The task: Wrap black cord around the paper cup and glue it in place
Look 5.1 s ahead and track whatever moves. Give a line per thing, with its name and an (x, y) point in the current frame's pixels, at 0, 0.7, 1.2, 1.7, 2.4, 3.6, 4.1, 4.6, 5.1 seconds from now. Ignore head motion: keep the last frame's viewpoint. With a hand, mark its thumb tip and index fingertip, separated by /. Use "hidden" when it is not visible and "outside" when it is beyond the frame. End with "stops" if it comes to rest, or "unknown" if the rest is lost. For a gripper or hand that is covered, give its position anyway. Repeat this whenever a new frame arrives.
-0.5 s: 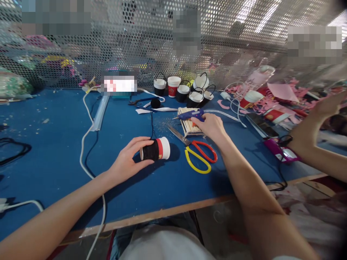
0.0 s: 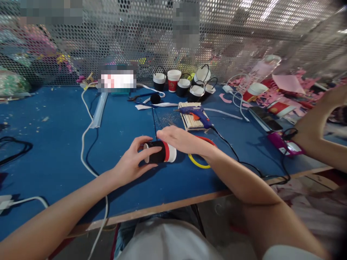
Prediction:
red and white paper cup wrapped in black cord: (160, 152) (161, 154) (162, 155) (160, 154) (161, 154) (161, 156) (158, 148) (157, 145) (156, 144)
blue hot glue gun: (196, 113) (196, 113) (196, 113) (196, 113) (196, 113) (196, 113) (195, 110) (197, 114) (186, 132)
black cord: (159, 120) (168, 122) (163, 124) (161, 124) (160, 124) (159, 116) stops
left hand: (154, 163)/(160, 149) (156, 164)/(157, 143) (156, 169)/(158, 146) (154, 163)/(157, 148) (155, 166)/(156, 145) (156, 166)/(159, 146) (154, 160)/(156, 142) (152, 155)/(156, 142) (150, 153)/(155, 141)

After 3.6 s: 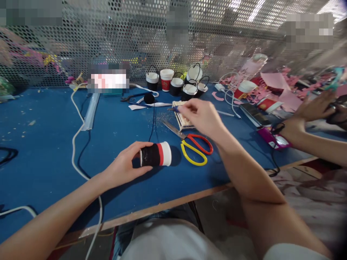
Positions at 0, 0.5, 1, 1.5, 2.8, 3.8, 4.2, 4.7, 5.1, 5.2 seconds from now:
red and white paper cup wrapped in black cord: (156, 155) (152, 148) (151, 145) (150, 144) (149, 143) (147, 140) (149, 141) (152, 145) (151, 143) (150, 142)
blue hot glue gun: (179, 109) (188, 109) (190, 112) (180, 131) (182, 135) (183, 140) (184, 137) stops
left hand: (151, 166)/(153, 145) (149, 161)/(150, 142) (146, 155)/(150, 141) (145, 153)/(149, 141) (146, 153)/(148, 138) (146, 148)/(142, 134) (147, 153)/(145, 135) (148, 155)/(151, 142) (147, 154)/(150, 140) (147, 153)/(148, 137)
right hand: (178, 111)/(180, 115) (194, 117)/(194, 111) (187, 123)/(188, 124) (175, 141)/(181, 143) (179, 142)/(181, 143) (184, 148)/(179, 149) (181, 145)/(182, 146) (179, 143)/(182, 142) (180, 144)/(181, 143) (181, 145)/(182, 145)

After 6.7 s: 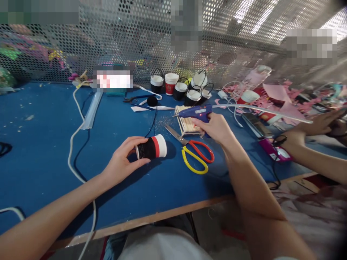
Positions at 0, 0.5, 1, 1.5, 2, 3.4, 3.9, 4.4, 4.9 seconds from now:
red and white paper cup wrapped in black cord: (152, 148) (152, 149) (156, 156) (156, 157) (159, 163) (161, 163) (155, 153) (153, 151) (152, 152)
black cord: (154, 121) (154, 121) (159, 122) (165, 122) (162, 125) (159, 129) (159, 126) stops
left hand: (147, 159)/(148, 141) (148, 160)/(148, 142) (150, 167)/(155, 150) (152, 169)/(151, 147) (153, 174)/(155, 152) (153, 175)/(158, 157) (152, 168)/(149, 145) (150, 167)/(148, 144) (149, 166)/(149, 144)

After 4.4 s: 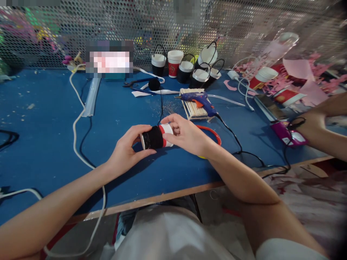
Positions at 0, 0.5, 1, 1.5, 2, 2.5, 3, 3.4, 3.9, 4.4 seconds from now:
red and white paper cup wrapped in black cord: (157, 136) (156, 137) (156, 135) (156, 133) (162, 143) (169, 148) (159, 135) stops
black cord: (162, 108) (162, 108) (162, 108) (162, 108) (161, 108) (156, 114) (152, 105) stops
left hand: (155, 152)/(152, 129) (154, 151)/(152, 129) (153, 150)/(150, 128) (154, 145)/(151, 124) (159, 153)/(157, 131) (165, 160)/(167, 137) (162, 148)/(159, 125) (164, 157)/(159, 168) (176, 166)/(176, 182) (193, 185)/(197, 167)
right hand: (165, 135)/(162, 125) (164, 136)/(162, 125) (163, 139)/(160, 126) (168, 132)/(164, 119) (169, 108)/(156, 120) (167, 97)/(156, 112) (219, 77)/(167, 96) (209, 145)/(161, 168) (185, 187)/(174, 183) unknown

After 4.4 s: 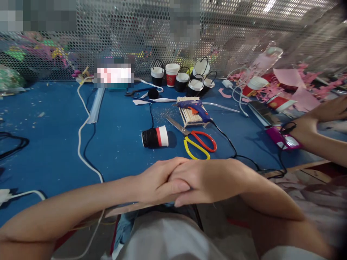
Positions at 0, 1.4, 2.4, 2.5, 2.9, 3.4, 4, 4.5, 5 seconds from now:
red and white paper cup wrapped in black cord: (155, 137) (155, 137) (157, 138) (156, 138) (155, 138) (154, 136) (150, 135) stops
blue hot glue gun: (195, 107) (195, 107) (195, 107) (195, 107) (195, 107) (195, 101) (188, 124) (186, 134) (186, 135)
left hand: (186, 185)/(191, 169) (139, 145)/(141, 130) (150, 151)/(150, 130) (152, 153)/(149, 127) (152, 151)/(149, 131) (151, 148)/(149, 128) (149, 143)/(146, 127) (146, 137)/(144, 126) (147, 137)/(144, 127)

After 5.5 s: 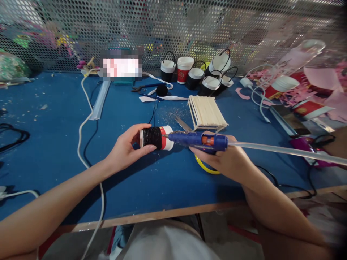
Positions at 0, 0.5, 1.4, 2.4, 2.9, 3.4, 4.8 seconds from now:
red and white paper cup wrapped in black cord: (157, 138) (160, 141) (156, 137) (158, 140) (160, 140) (160, 141) (164, 150)
blue hot glue gun: (202, 140) (203, 138) (201, 142) (202, 141) (202, 138) (201, 135) (211, 114)
left hand: (153, 148)/(151, 128) (154, 154)/(157, 131) (153, 148)/(150, 126) (154, 149)/(152, 129) (153, 152)/(156, 132) (152, 149)/(157, 138) (156, 159)/(163, 141)
right hand: (195, 148)/(190, 150) (195, 146)/(191, 147) (195, 148)/(191, 150) (197, 150)/(190, 149) (195, 149)/(192, 146) (194, 142)/(194, 143) (151, 130)/(154, 139)

